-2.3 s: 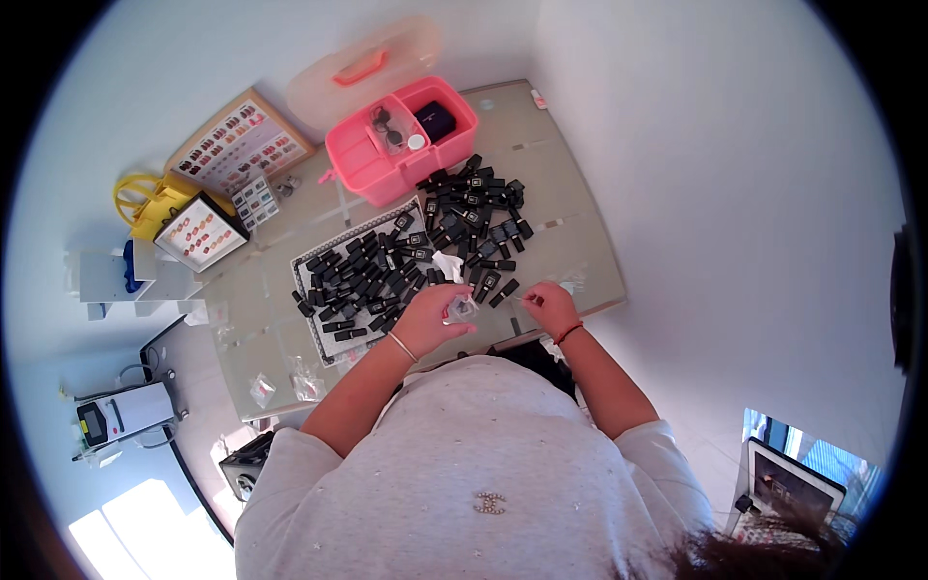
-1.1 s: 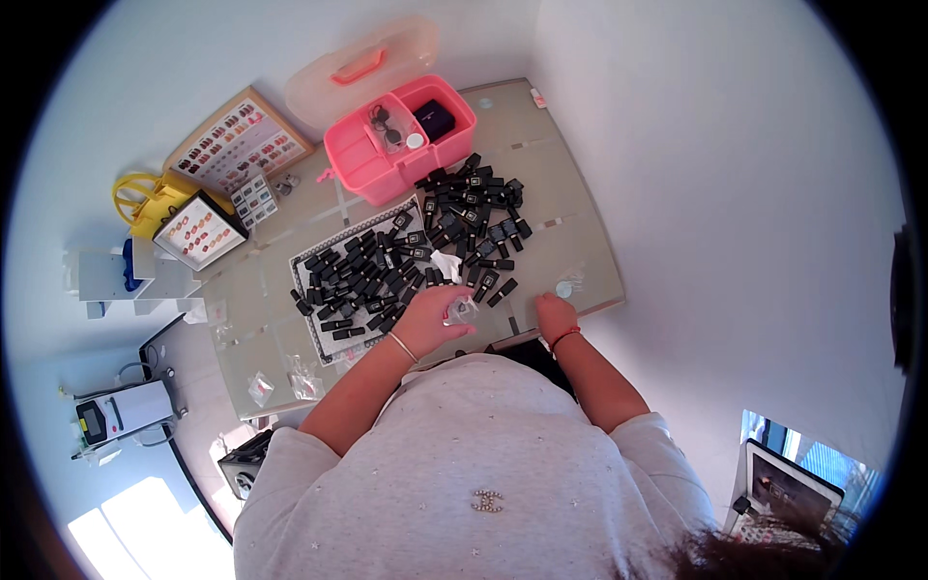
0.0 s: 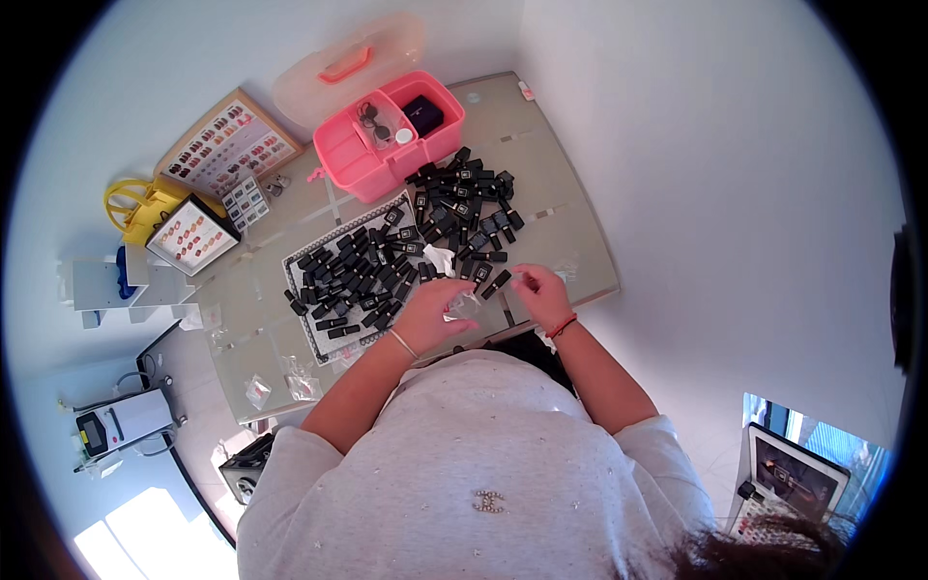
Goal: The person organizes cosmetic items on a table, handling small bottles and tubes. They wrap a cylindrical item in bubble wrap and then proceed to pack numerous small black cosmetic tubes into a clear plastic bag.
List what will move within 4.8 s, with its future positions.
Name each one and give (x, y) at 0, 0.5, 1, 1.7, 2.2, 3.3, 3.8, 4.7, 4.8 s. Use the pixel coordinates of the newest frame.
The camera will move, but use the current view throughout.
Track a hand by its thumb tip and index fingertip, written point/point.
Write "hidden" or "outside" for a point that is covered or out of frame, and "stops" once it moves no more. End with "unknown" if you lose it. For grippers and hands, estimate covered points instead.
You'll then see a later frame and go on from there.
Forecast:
right hand: (513, 284)/(513, 271) (576, 286)/(575, 282) (504, 297)/(502, 295) (548, 292)/(551, 275) (565, 295)/(564, 293) (541, 289)/(550, 273) (543, 299)/(544, 292) (506, 289)/(505, 289) (487, 300)/(487, 298)

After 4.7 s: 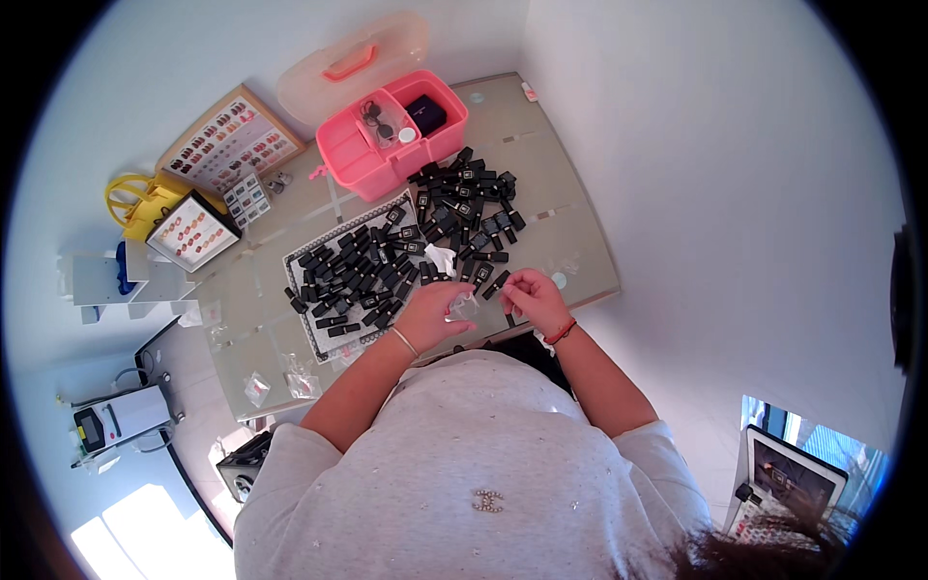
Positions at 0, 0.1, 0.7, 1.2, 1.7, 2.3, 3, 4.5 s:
right hand: (506, 289)/(505, 289) (488, 300)/(487, 298) (546, 303)/(542, 292) (530, 302)/(531, 300) (485, 300)/(482, 296) (544, 302)/(547, 275) (507, 301)/(508, 298) (529, 305)/(529, 300)

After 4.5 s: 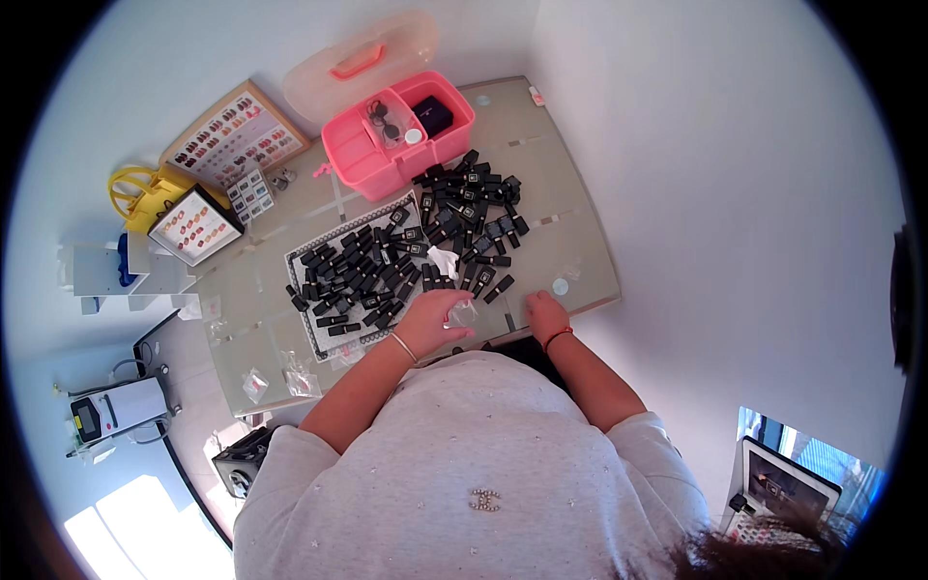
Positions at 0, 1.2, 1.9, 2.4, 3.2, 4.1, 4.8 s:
right hand: (530, 309)/(531, 304) (538, 301)/(561, 271) (524, 305)/(525, 304) (491, 303)/(485, 293) (533, 309)/(537, 307) (557, 290)/(564, 270) (519, 316)/(519, 310)

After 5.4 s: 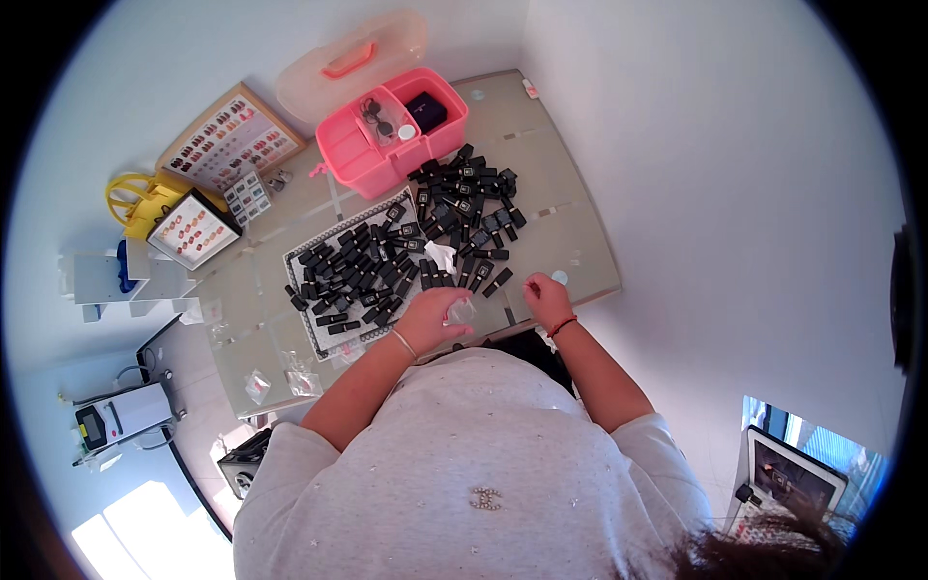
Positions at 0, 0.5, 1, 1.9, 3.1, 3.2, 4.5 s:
right hand: (525, 287)/(527, 286) (489, 297)/(490, 293) (534, 295)/(526, 288) (492, 295)/(493, 289) (471, 305)/(469, 299) (470, 306)/(468, 299) (502, 299)/(496, 287)

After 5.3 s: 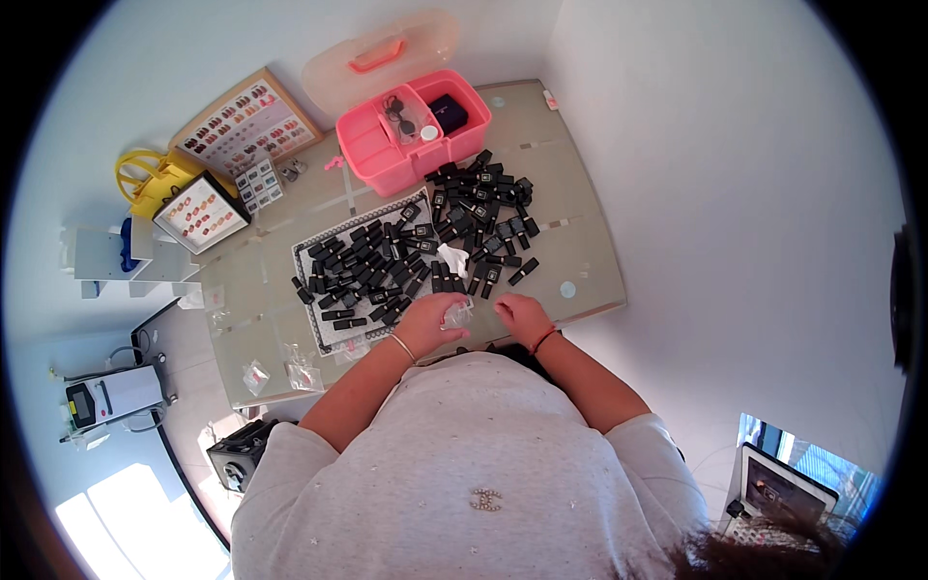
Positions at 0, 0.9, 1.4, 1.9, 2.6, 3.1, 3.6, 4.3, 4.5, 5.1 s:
right hand: (501, 310)/(500, 308) (577, 283)/(581, 270) (551, 292)/(553, 292) (496, 311)/(498, 311) (538, 301)/(542, 274) (540, 306)/(543, 303) (487, 312)/(488, 308) (572, 288)/(578, 270) (555, 295)/(557, 290) (487, 306)/(478, 301)

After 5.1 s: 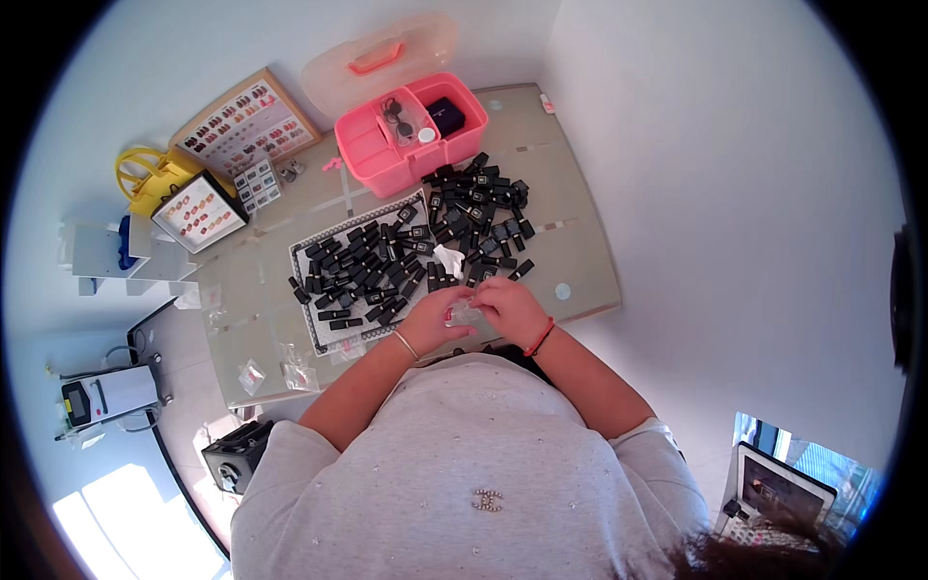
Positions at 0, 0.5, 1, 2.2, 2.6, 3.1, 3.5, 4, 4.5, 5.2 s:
small clear plastic zip bag: (464, 312) (463, 305) (468, 318) (481, 292) (482, 292) (486, 304) (485, 309) (486, 313) (483, 318) (478, 326)
left hand: (473, 336)/(470, 293) (469, 323)/(478, 276) (482, 334)/(504, 315) (478, 307)/(479, 297) (479, 309)/(478, 303) (470, 294)/(473, 286) (476, 303)/(478, 291) (474, 309)/(471, 305) (472, 316)/(473, 310) (462, 340)/(463, 333)
right hand: (481, 307)/(473, 302) (483, 314)/(478, 303) (490, 315)/(489, 307) (492, 310)/(495, 300) (489, 312)/(490, 307) (494, 307)/(493, 301) (504, 306)/(506, 297) (494, 314)/(498, 305) (491, 317)/(496, 311) (491, 344)/(507, 335)

